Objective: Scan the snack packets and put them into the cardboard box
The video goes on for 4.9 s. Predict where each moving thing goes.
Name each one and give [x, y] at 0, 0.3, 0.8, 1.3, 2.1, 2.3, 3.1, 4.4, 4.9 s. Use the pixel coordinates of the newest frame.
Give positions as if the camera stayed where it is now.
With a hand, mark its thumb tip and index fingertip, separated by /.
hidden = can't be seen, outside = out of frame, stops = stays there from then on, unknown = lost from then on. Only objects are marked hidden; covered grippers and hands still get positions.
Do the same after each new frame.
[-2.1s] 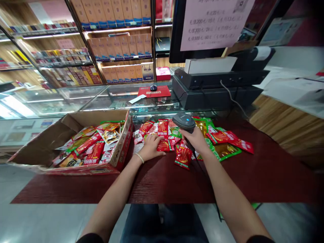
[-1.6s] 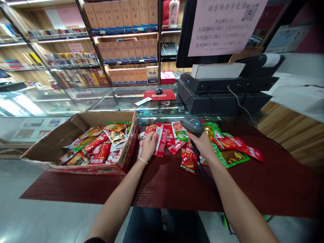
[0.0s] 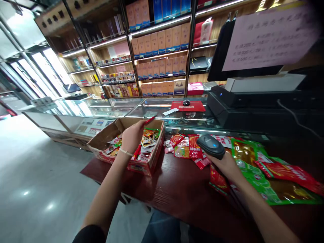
black barcode scanner: [211, 146] [208, 147] [211, 145] [233, 140] [224, 142] [214, 145] [218, 144] [212, 144] [213, 145]
long red snack packet: [149, 121] [135, 149] [135, 151] [135, 151] [135, 151] [135, 151] [135, 151] hidden hidden
long red snack packet: [195, 146] [195, 146] [195, 146] [195, 146] [190, 143] [187, 141] [191, 132] [136, 146] [136, 146]
left hand: [144, 129]/[147, 123] [140, 141]/[143, 138] [172, 138]/[175, 134] [207, 153]/[199, 140] [183, 143]/[184, 139] [181, 142]/[181, 138] [182, 136]/[184, 131] [180, 147]/[181, 139] [177, 153]/[180, 146]
right hand: [204, 155]/[209, 159] [202, 155]/[206, 159] [205, 152]/[208, 156] [224, 144]/[228, 153] [217, 148]/[221, 155] [210, 152]/[211, 148] [210, 149]/[217, 157] [206, 152]/[210, 159] [206, 152]/[207, 154]

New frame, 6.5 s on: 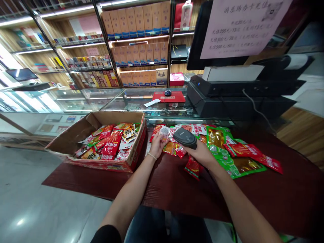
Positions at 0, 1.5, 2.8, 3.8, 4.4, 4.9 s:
black barcode scanner: [185, 138] [226, 143] [196, 133] [198, 136] [176, 135] [198, 139]
long red snack packet: [194, 167] [194, 167] [163, 130] [168, 125] [113, 142] hidden
left hand: [163, 133]/[164, 130] [183, 143]/[188, 138] [162, 130]/[162, 130] [168, 129]/[163, 126] [114, 130]/[113, 122] [128, 127]/[131, 121]
right hand: [181, 147]/[181, 141] [218, 152]/[225, 159] [191, 141]/[194, 143] [192, 143]/[197, 150] [170, 144]/[176, 151] [190, 148]/[193, 152]

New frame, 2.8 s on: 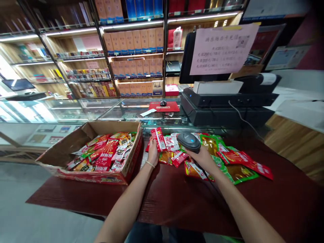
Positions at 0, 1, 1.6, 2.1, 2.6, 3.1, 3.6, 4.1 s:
black barcode scanner: [189, 142] [191, 144] [170, 144] [191, 147] [276, 178] [307, 195] [279, 190] hidden
long red snack packet: [158, 139] [162, 134] [107, 152] hidden hidden hidden hidden hidden
long red snack packet: [234, 157] [234, 157] [234, 157] [234, 157] [234, 157] [234, 157] [219, 151] [174, 142]
left hand: [157, 139]/[157, 139] [163, 138]/[158, 135] [110, 139]/[109, 131] [123, 136]/[127, 131] [213, 158]/[215, 151] [240, 166]/[240, 159] [215, 154]/[216, 150] [172, 150]/[170, 144]
right hand: [184, 149]/[187, 152] [185, 151]/[191, 158] [164, 153]/[170, 159] [183, 156]/[186, 160] [258, 184]/[260, 192] [291, 199]/[299, 208] [264, 194]/[271, 205] unknown

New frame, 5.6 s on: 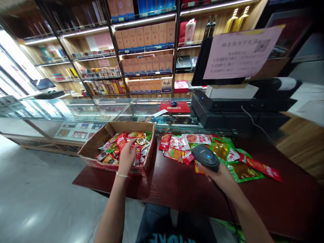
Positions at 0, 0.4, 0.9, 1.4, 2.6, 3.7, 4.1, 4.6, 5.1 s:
black barcode scanner: [206, 157] [232, 164] [301, 198] [319, 201] [192, 152] [195, 150] [203, 145] [223, 138] [235, 137]
long red snack packet: [261, 167] [261, 167] [263, 168] [266, 161] [166, 138] [139, 139] [141, 138] stops
white packet of brown snack: [198, 139] [198, 139] [198, 139] [198, 139] [198, 139] [198, 139] [198, 139] [199, 138] [195, 133]
left hand: [136, 145]/[137, 138] [180, 141]/[183, 136] [257, 169]/[263, 166] [254, 162]/[256, 161] [170, 144]/[168, 141] [138, 142]/[139, 138] [160, 139]/[161, 132] [198, 147]/[198, 138] [195, 139]/[194, 134]
right hand: [200, 165]/[205, 170] [224, 170]/[230, 175] [286, 197]/[293, 206] [298, 198]/[304, 214] [188, 158]/[191, 161] [190, 157]/[195, 163] [198, 151]/[202, 155] [217, 143]/[220, 150] [224, 142]/[225, 148]

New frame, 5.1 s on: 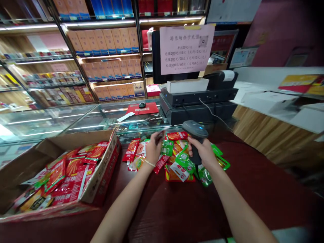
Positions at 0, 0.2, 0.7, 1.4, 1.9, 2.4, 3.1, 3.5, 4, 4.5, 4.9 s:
black barcode scanner: [195, 130] [188, 134] [163, 152] [165, 150] [168, 147] [171, 145] [209, 129] [221, 128] [198, 131] [178, 141] [167, 151]
white packet of brown snack: [162, 134] [145, 141] [137, 146] [141, 146] [95, 135] [86, 162] stops
green-edged snack packet: [185, 159] [185, 159] [185, 159] [185, 159] [185, 159] [185, 159] [185, 159] [197, 148] [156, 148] [147, 148] [148, 149]
left hand: [161, 141]/[160, 135] [148, 141]/[146, 138] [141, 148]/[137, 143] [143, 147]/[141, 145] [88, 146]/[90, 137] [79, 154]/[82, 146] [192, 156]/[188, 148] [196, 156]/[192, 146] [153, 145]/[159, 145] [148, 150]/[148, 147] [148, 151]/[148, 152]
right hand: [187, 138]/[189, 145] [181, 141]/[184, 147] [161, 160]/[164, 154] [160, 161]/[167, 163] [163, 157]/[170, 165] [165, 154]/[171, 161] [204, 137]/[207, 140] [214, 136]/[216, 138] [191, 139]/[195, 144] [174, 149]/[177, 144] [165, 159]/[164, 152]

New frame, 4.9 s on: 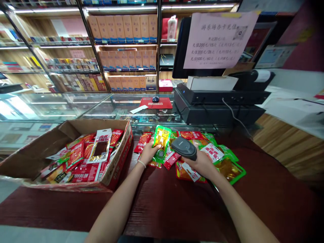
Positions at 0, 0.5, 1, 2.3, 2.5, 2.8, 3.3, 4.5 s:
black barcode scanner: [184, 148] [192, 142] [189, 144] [222, 132] [219, 133] [214, 134] [200, 139] [189, 145]
green-edged snack packet: [161, 143] [162, 135] [101, 137] [92, 147] stops
green-edged snack packet: [174, 137] [174, 137] [174, 137] [174, 137] [179, 142] [174, 139] [159, 138] [131, 126]
left hand: [161, 146]/[161, 147] [161, 138]/[161, 134] [98, 137]/[93, 131] [182, 155]/[181, 140] [180, 154]/[185, 145] [174, 144]/[174, 136] [158, 139]/[155, 139] [119, 121]/[117, 117]
right hand: [182, 156]/[181, 149] [187, 151]/[190, 155] [182, 154]/[189, 162] [213, 139]/[213, 142] [211, 140]/[212, 145] [206, 140]/[210, 148] [192, 146]/[195, 148] [182, 154]/[189, 161]

